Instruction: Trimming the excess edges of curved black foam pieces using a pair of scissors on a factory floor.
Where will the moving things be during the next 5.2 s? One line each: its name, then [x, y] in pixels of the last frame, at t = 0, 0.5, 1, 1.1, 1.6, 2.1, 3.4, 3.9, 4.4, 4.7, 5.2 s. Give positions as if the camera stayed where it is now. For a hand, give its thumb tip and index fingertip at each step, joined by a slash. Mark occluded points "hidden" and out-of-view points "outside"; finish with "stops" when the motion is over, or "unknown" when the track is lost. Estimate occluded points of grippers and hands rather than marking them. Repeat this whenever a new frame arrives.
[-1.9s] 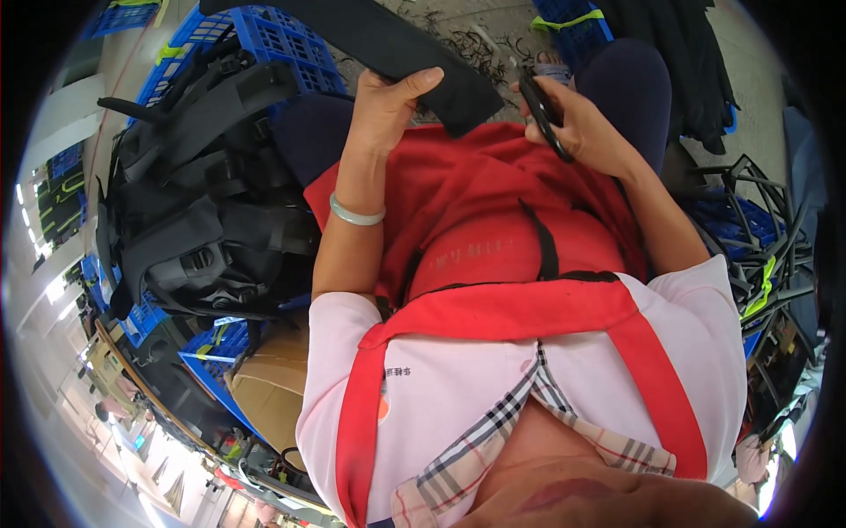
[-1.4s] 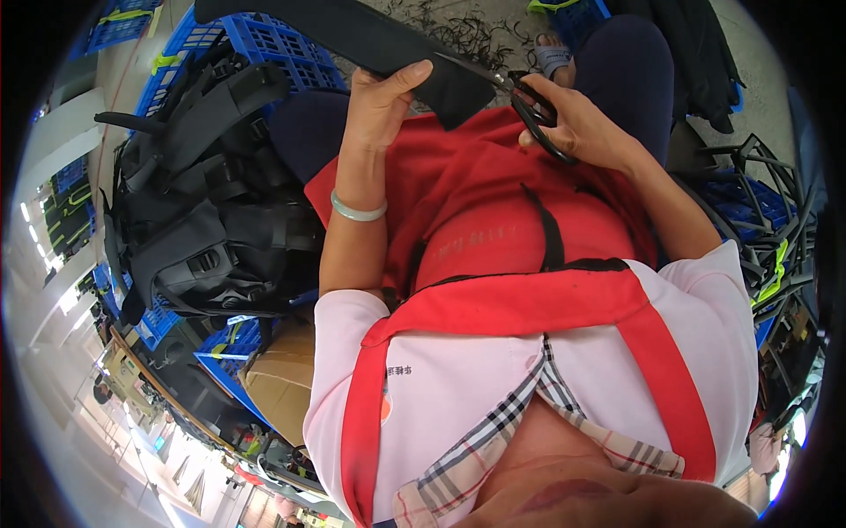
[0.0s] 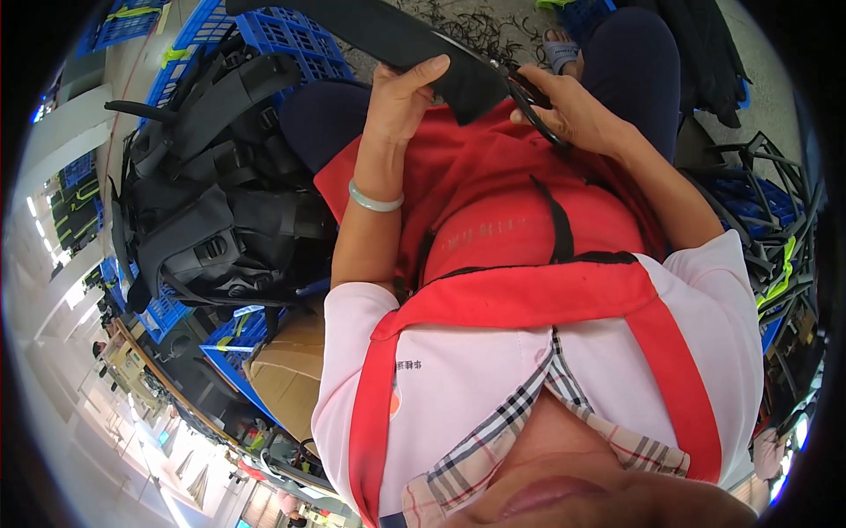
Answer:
curved black foam strap: [375, 25] [379, 27] [377, 32] [379, 32] [384, 36] [390, 34] [406, 41] [408, 48] stops
black-handled scissors: [510, 79] [516, 74] [507, 80] [506, 79] [510, 77] [494, 72] [488, 69] [490, 69] [476, 61] [483, 58] [471, 57]
left hand: [442, 62]/[434, 46] [446, 63]/[439, 48] [438, 58]/[430, 45] [437, 59]/[429, 46] [418, 53]/[416, 42] [436, 60]/[428, 47] [418, 55]/[416, 37] [391, 46]/[399, 28] [401, 48]/[395, 27] [407, 51]/[402, 31] [394, 47]/[393, 32]
right hand: [513, 123]/[525, 91] [518, 109]/[526, 73] [502, 128]/[516, 85] [503, 126]/[518, 88] [517, 107]/[522, 86] [514, 110]/[509, 72] [507, 114]/[507, 67] [507, 102]/[508, 77] [497, 99]/[494, 65] [513, 101]/[501, 61] [500, 93]/[486, 57]

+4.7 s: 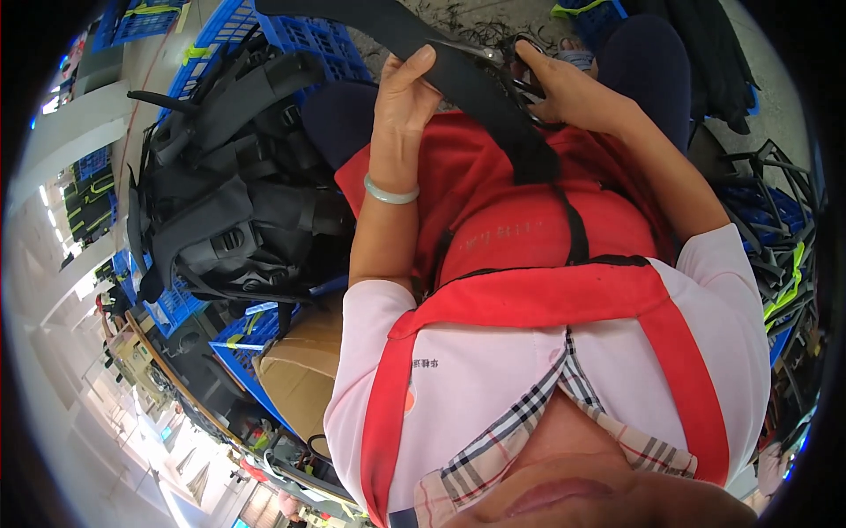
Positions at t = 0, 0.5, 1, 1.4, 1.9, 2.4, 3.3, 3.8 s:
curved black foam strap: [432, 50] [428, 51] [421, 41] [421, 43] [423, 47] [424, 49] [359, 2] [368, 15]
black-handled scissors: [501, 62] [490, 62] [484, 56] [486, 60] [484, 55] [483, 56] [430, 15] [444, 13]
left hand: [429, 53]/[424, 34] [417, 49]/[415, 35] [421, 50]/[414, 28] [433, 56]/[423, 38] [406, 40]/[400, 20] [419, 47]/[411, 26] [363, 6]/outside [368, 7]/outside
right hand: [530, 105]/[519, 65] [517, 97]/[504, 62] [512, 94]/[497, 54] [510, 92]/[500, 57] [499, 82]/[497, 52] [498, 83]/[493, 55] [442, 59]/[452, 17] [447, 50]/[460, 16]

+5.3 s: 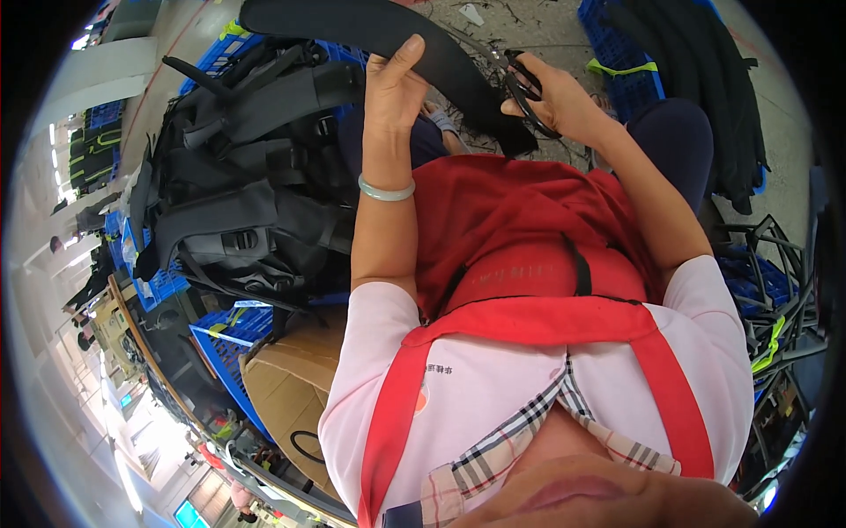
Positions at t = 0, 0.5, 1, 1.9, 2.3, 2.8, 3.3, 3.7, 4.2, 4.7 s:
curved black foam strap: [426, 48] [446, 54] [441, 45] [443, 53] [445, 60] [445, 61] [455, 65] [456, 68] [460, 62] [454, 40]
black-handled scissors: [506, 69] [503, 70] [508, 73] [505, 75] [503, 77] [505, 77] [507, 76] [508, 77] [516, 74] [528, 47]
left hand: [415, 46]/[410, 30] [442, 51]/[435, 36] [444, 51]/[438, 38] [434, 54]/[429, 36] [435, 55]/[430, 40] [430, 54]/[426, 37] [452, 63]/[447, 39] [451, 61]/[443, 37] [468, 63]/[461, 45] [471, 52]/[461, 38]
right hand: [500, 106]/[517, 76] [496, 114]/[511, 77] [501, 110]/[512, 90] [497, 117]/[516, 83] [497, 116]/[512, 87] [498, 114]/[512, 89] [500, 120]/[514, 81] [498, 115]/[515, 87] [508, 104]/[522, 88] [512, 82]/[523, 74]

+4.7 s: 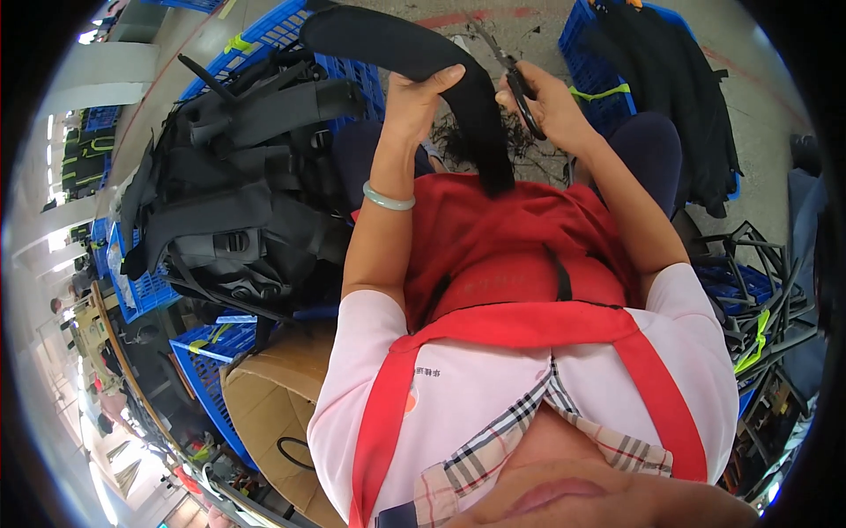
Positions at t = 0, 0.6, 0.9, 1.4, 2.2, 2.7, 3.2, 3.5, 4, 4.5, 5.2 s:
curved black foam strap: [447, 61] [520, 130] [511, 132] [558, 98] [505, 74] [449, 61] [429, 50] [422, 51] [429, 52] [437, 61] [438, 61]
black-handled scissors: [510, 69] [559, 73] [579, 81] [624, 76] [646, 108] [580, 106] [535, 111] [545, 136] [546, 144] [539, 139] [536, 134]
left hand: [461, 71]/[453, 59] [518, 114]/[499, 86] [496, 111]/[500, 95] [500, 94]/[481, 62] [448, 68]/[438, 58] [488, 70]/[480, 56] [493, 103]/[486, 87] [480, 103]/[473, 86] [480, 100]/[473, 84] [486, 107]/[479, 90] [489, 113]/[483, 91]
right hand: [496, 99]/[506, 93] [529, 72]/[531, 84] [556, 82]/[546, 93] [581, 73]/[591, 68] [616, 96]/[612, 88] [532, 119]/[538, 112] [530, 143]/[535, 127] [546, 183]/[555, 134] [542, 188]/[551, 148] [531, 180]/[546, 151] [529, 165]/[542, 147]

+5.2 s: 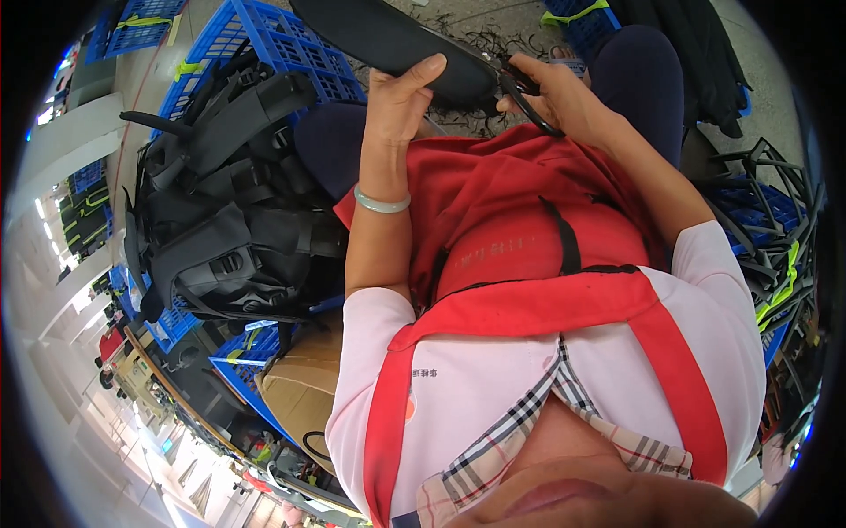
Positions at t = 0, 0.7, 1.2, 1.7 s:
curved black foam strap: [362, 26] [357, 25] [366, 29] [383, 43]
left hand: [438, 64]/[423, 42] [424, 57]/[413, 41] [428, 58]/[417, 43] [381, 48]/[391, 28]
right hand: [501, 110]/[515, 85] [510, 97]/[497, 53] [508, 100]/[501, 54] [502, 90]/[505, 68]

